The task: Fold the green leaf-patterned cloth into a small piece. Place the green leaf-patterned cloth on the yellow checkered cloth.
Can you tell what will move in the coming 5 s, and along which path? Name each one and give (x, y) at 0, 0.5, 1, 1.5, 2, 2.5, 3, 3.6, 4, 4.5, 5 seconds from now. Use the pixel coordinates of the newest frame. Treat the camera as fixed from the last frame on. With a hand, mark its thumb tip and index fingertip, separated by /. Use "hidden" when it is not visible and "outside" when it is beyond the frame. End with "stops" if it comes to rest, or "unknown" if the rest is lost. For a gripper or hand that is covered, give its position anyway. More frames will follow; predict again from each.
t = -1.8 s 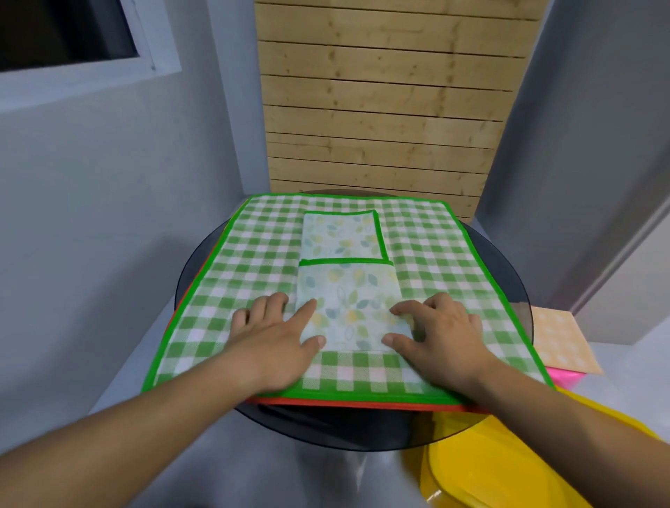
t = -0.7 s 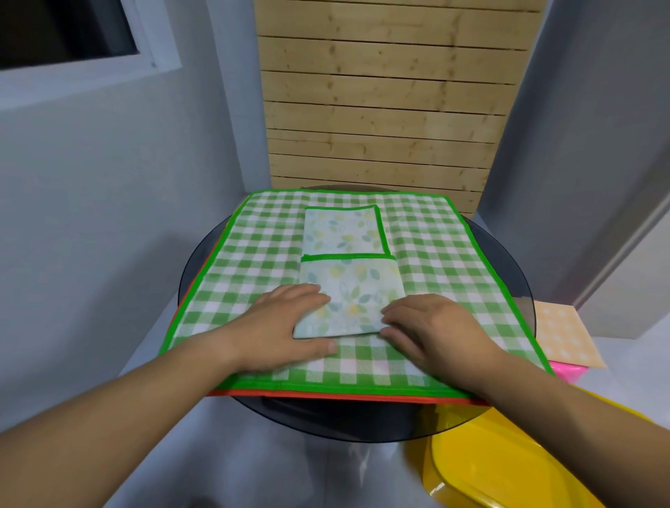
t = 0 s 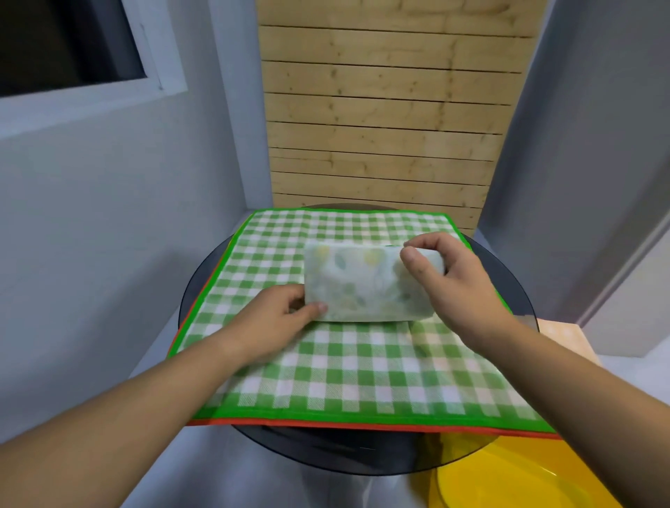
green leaf-patterned cloth: (366, 282) (367, 283) (367, 289) (369, 293) (370, 294) (374, 292) (488, 282) outside (598, 353) (562, 346) (565, 349)
left hand: (326, 304)/(329, 303) (331, 296)/(322, 276) (364, 310)/(334, 302) (343, 314)/(321, 264) (333, 303)/(306, 272) (341, 290)/(320, 278) (432, 284)/(418, 266) (632, 394)/(619, 366) (563, 358)/(556, 338) (539, 354)/(522, 335) (545, 351)/(529, 334)
right hand: (405, 249)/(404, 248) (398, 299)/(419, 258) (370, 312)/(395, 300) (407, 311)/(394, 295) (424, 295)/(409, 289) (414, 292)/(418, 278) (538, 288)/(540, 266) outside (639, 361)/(648, 343) (600, 351)/(601, 339) (607, 359)/(617, 349)

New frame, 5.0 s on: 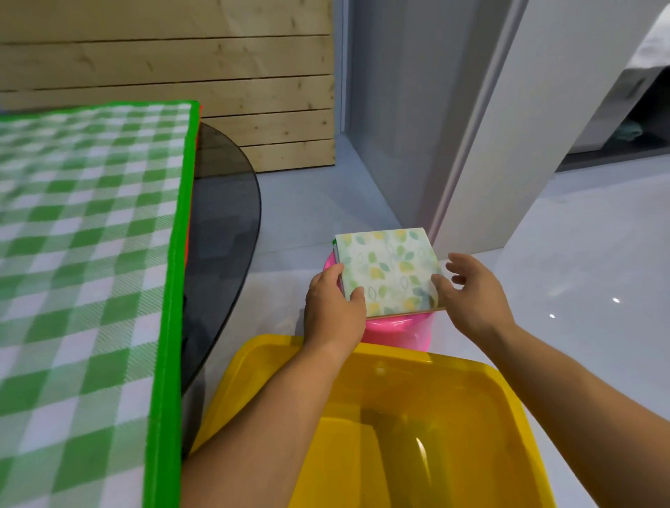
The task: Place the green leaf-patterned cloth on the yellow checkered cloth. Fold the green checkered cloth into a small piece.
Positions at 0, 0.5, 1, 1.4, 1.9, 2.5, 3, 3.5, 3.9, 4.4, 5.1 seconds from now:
green checkered cloth: (79, 283) (79, 283) (79, 283) (79, 283) (79, 283) (56, 258) (55, 242) (142, 247) (150, 254) (166, 255) (168, 252)
left hand: (361, 283)/(345, 262) (436, 317)/(409, 276) outside unknown
right hand: (436, 272)/(451, 254) (547, 275)/(530, 260) unknown

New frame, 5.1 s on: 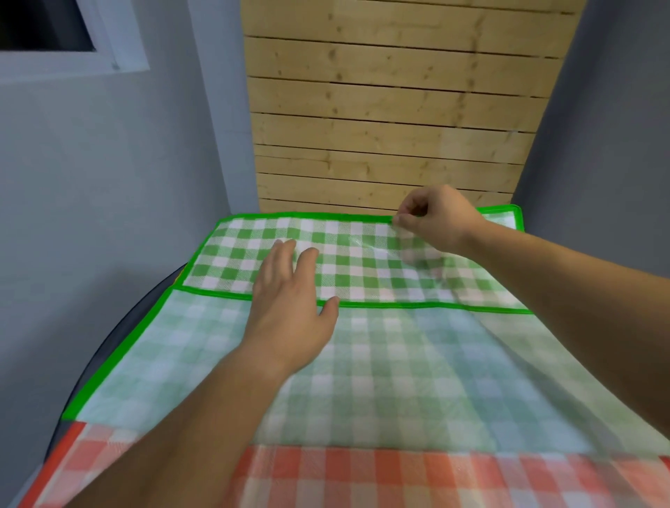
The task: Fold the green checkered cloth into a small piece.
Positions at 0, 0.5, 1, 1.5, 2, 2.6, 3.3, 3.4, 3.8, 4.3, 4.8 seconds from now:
green checkered cloth: (366, 325) (386, 332) (371, 364) (373, 372) (375, 378) (371, 373) (377, 368) (376, 368) (373, 369) (346, 368) (355, 401)
left hand: (335, 292)/(313, 248) (362, 266)/(346, 195) (358, 456)/(364, 379) (352, 463)/(362, 382) (350, 459)/(367, 392) (343, 381)/(341, 388) (279, 334)/(245, 292) (246, 325)/(211, 288) (348, 347)/(352, 299) (372, 361)/(364, 310) (328, 353)/(311, 339)
right hand: (392, 217)/(401, 224) (440, 247)/(446, 250) (442, 442)/(454, 454) (444, 463)/(442, 466) (434, 492)/(441, 477) (384, 390)/(396, 318) (392, 377)/(399, 316) (391, 377)/(398, 317) (388, 376)/(397, 317) (506, 360)/(522, 327) (526, 372)/(541, 393)

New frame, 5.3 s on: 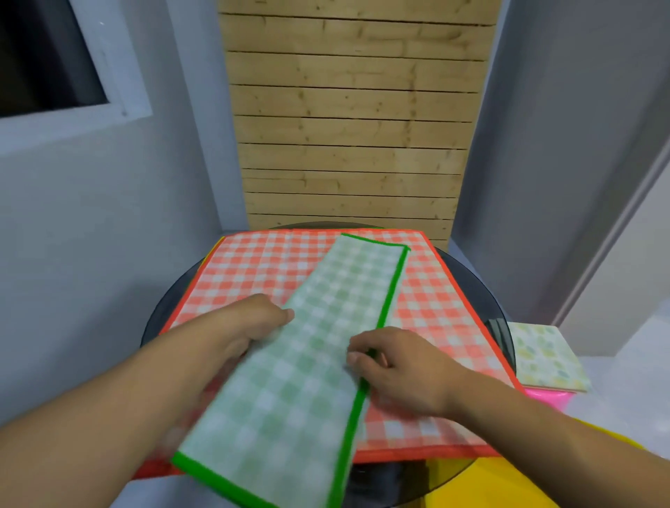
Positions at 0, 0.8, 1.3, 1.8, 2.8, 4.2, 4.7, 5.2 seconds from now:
green checkered cloth: (316, 351) (349, 346) (348, 346) (347, 357) (356, 305) (347, 316) stops
left hand: (293, 312)/(278, 323) (344, 412)/(347, 361) (347, 457)/(357, 368) (351, 465)/(356, 370) (314, 353)/(323, 336) (352, 388)/(327, 352) (353, 374)/(319, 332) (320, 376)/(311, 328)
right hand: (349, 352)/(360, 370) (363, 372)/(360, 357) outside/(378, 474) outside/(382, 485) (372, 262)/(378, 255) (355, 374)/(383, 354) (354, 378)/(387, 357) (380, 378)/(404, 356)

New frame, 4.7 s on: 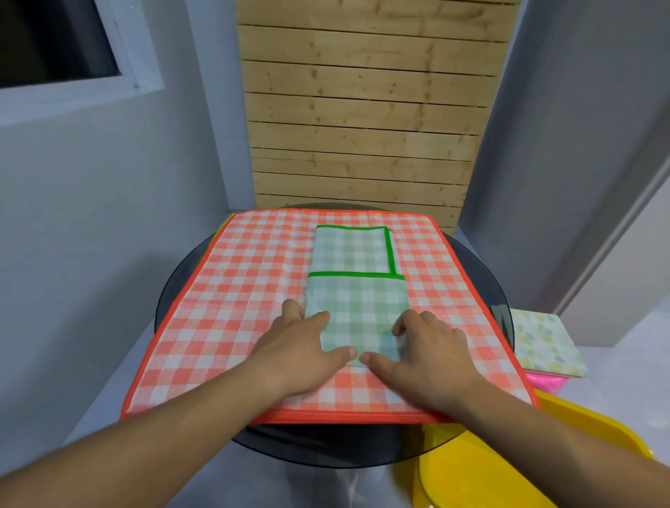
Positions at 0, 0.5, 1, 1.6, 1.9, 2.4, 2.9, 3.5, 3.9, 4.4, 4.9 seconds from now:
green checkered cloth: (356, 291) (357, 293) (356, 293) (354, 288) (350, 284) (359, 270) (355, 273) (352, 283) (353, 284) (355, 281) (484, 274)
left hand: (359, 344)/(327, 305) (327, 345)/(320, 301) (328, 350)/(339, 310) (336, 372)/(336, 307) (328, 349)/(330, 296) (324, 294)/(330, 287) (330, 286)/(313, 265) (348, 300)/(324, 273) (313, 306)/(312, 281) (320, 282)/(310, 276) (433, 278)/(424, 262)
right hand: (360, 348)/(392, 331) (385, 350)/(408, 332) (393, 353)/(402, 329) (381, 346)/(380, 344) (392, 311)/(385, 312) (403, 237)/(409, 228) (384, 295)/(400, 252) (364, 301)/(387, 291) (393, 312)/(398, 299) (394, 275)/(409, 273) (534, 282)/(547, 256)

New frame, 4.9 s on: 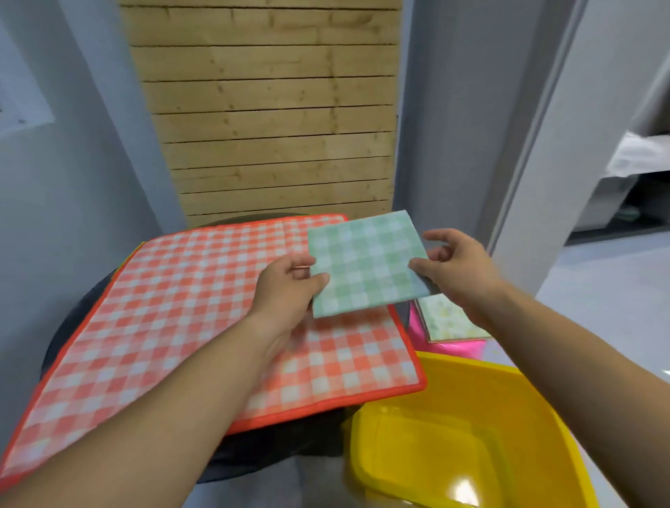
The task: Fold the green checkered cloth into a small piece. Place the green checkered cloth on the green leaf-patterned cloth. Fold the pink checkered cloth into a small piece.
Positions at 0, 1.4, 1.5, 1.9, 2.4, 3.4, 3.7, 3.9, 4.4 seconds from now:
green checkered cloth: (368, 264) (459, 306) (459, 307) stops
pink checkered cloth: (225, 309) (225, 309) (225, 309) (225, 309) (225, 309) (225, 309) (225, 309) (212, 322) (204, 315)
left hand: (325, 276)/(316, 262) (435, 313)/(435, 302) (435, 311)/(434, 300) (437, 315)/(423, 304) (471, 306)/(458, 296) (226, 441)/(240, 390) (222, 440)/(234, 390) (222, 435)/(233, 387) (208, 417)/(218, 384)
right hand: (412, 263)/(421, 238) (489, 305)/(487, 298) (489, 306)/(489, 299) (491, 308)/(498, 300) (517, 290)/(514, 291) (259, 436)/(261, 397) (258, 430)/(259, 397) (257, 420)/(260, 397) (256, 379)/(258, 382)

